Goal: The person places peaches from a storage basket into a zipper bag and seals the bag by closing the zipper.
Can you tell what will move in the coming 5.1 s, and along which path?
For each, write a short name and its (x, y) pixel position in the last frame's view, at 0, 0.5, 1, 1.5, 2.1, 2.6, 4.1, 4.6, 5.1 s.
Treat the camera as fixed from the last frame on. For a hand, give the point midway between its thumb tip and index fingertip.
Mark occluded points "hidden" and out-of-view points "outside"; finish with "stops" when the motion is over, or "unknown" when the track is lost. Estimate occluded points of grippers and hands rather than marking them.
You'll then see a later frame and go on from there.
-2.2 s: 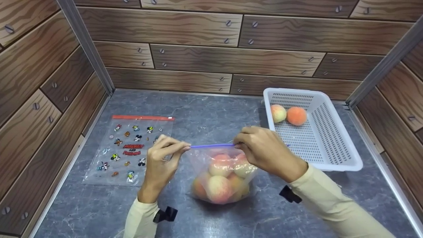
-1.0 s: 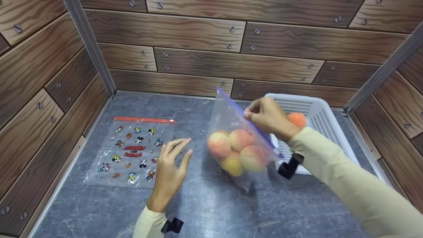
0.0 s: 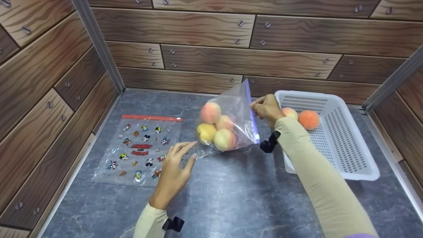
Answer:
clear bag of peaches with purple zipper: (227, 121) (233, 125) (230, 124) (234, 123) (233, 125) (235, 128) (234, 129) (235, 129) (239, 130)
left hand: (204, 151) (226, 149) (217, 133) (225, 117) (228, 116) (234, 121) (235, 126) (232, 125) (237, 132)
right hand: (256, 111) (270, 123) (234, 109) (231, 118) (232, 117) (242, 118) (241, 127) (244, 130) (240, 132)

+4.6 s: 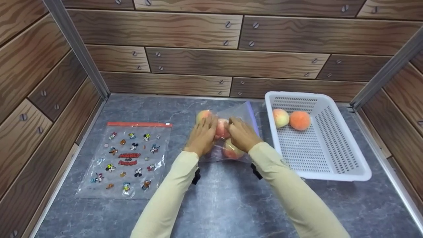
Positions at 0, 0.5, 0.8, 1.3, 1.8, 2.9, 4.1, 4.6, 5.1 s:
cartoon-printed bag with red zipper: (126, 159) (126, 159) (126, 159) (126, 159) (129, 168) (134, 189) (158, 211) (182, 212) (198, 209)
left hand: (224, 129) (228, 136) (227, 132) (171, 156) (168, 171) (175, 188) (204, 219) (226, 224) (241, 220)
right hand: (235, 134) (231, 136) (234, 137) (256, 162) (270, 201) (293, 212) (287, 211) (280, 208) (263, 204)

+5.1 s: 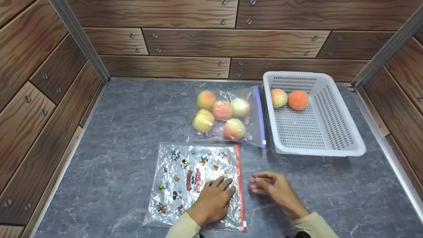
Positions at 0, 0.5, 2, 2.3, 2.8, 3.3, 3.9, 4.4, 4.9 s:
left hand: (238, 194) (241, 190) (241, 193) (241, 193) (241, 193) (241, 192) (245, 188) (245, 192) (244, 192)

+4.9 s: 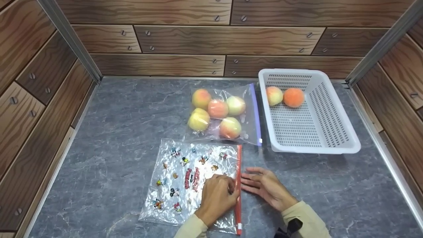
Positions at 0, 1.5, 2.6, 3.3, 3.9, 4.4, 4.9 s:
cartoon-printed bag with red zipper: (194, 183) (195, 181) (211, 185) (214, 186) (215, 187) stops
left hand: (241, 192) (240, 180) (219, 176) (202, 174) (214, 175) (223, 174) (211, 174)
right hand: (252, 174) (242, 179) (262, 174) (274, 173) (271, 174) (267, 175) (275, 174)

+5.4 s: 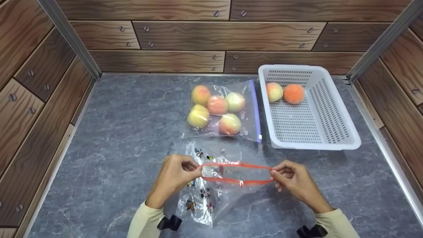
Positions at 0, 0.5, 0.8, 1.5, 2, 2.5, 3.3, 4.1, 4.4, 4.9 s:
cartoon-printed bag with red zipper: (215, 182) (218, 179) (218, 179) (220, 177) (219, 175) stops
yellow-pink peach: (274, 92) (274, 92) (274, 92) (274, 92) (274, 91) (274, 92) (277, 104) (281, 108) (291, 99) (287, 107)
left hand: (208, 172) (226, 171) (227, 171) (229, 173) (230, 173) (228, 170) (225, 170) (226, 171) (227, 170) (228, 168)
right hand: (274, 174) (269, 173) (270, 168) (303, 95) (286, 95) (280, 98) (281, 106) (286, 111) (296, 103) (298, 111)

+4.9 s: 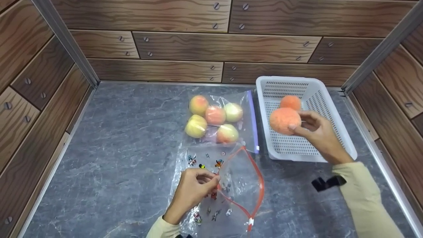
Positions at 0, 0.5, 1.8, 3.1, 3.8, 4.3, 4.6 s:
cartoon-printed bag with red zipper: (215, 187) (215, 187) (214, 190) (205, 190) (203, 187) stops
yellow-pink peach: (285, 121) (272, 155) (231, 180) stops
right hand: (295, 124) (285, 159) (261, 178) (313, 101) (294, 105) (293, 109) (296, 116)

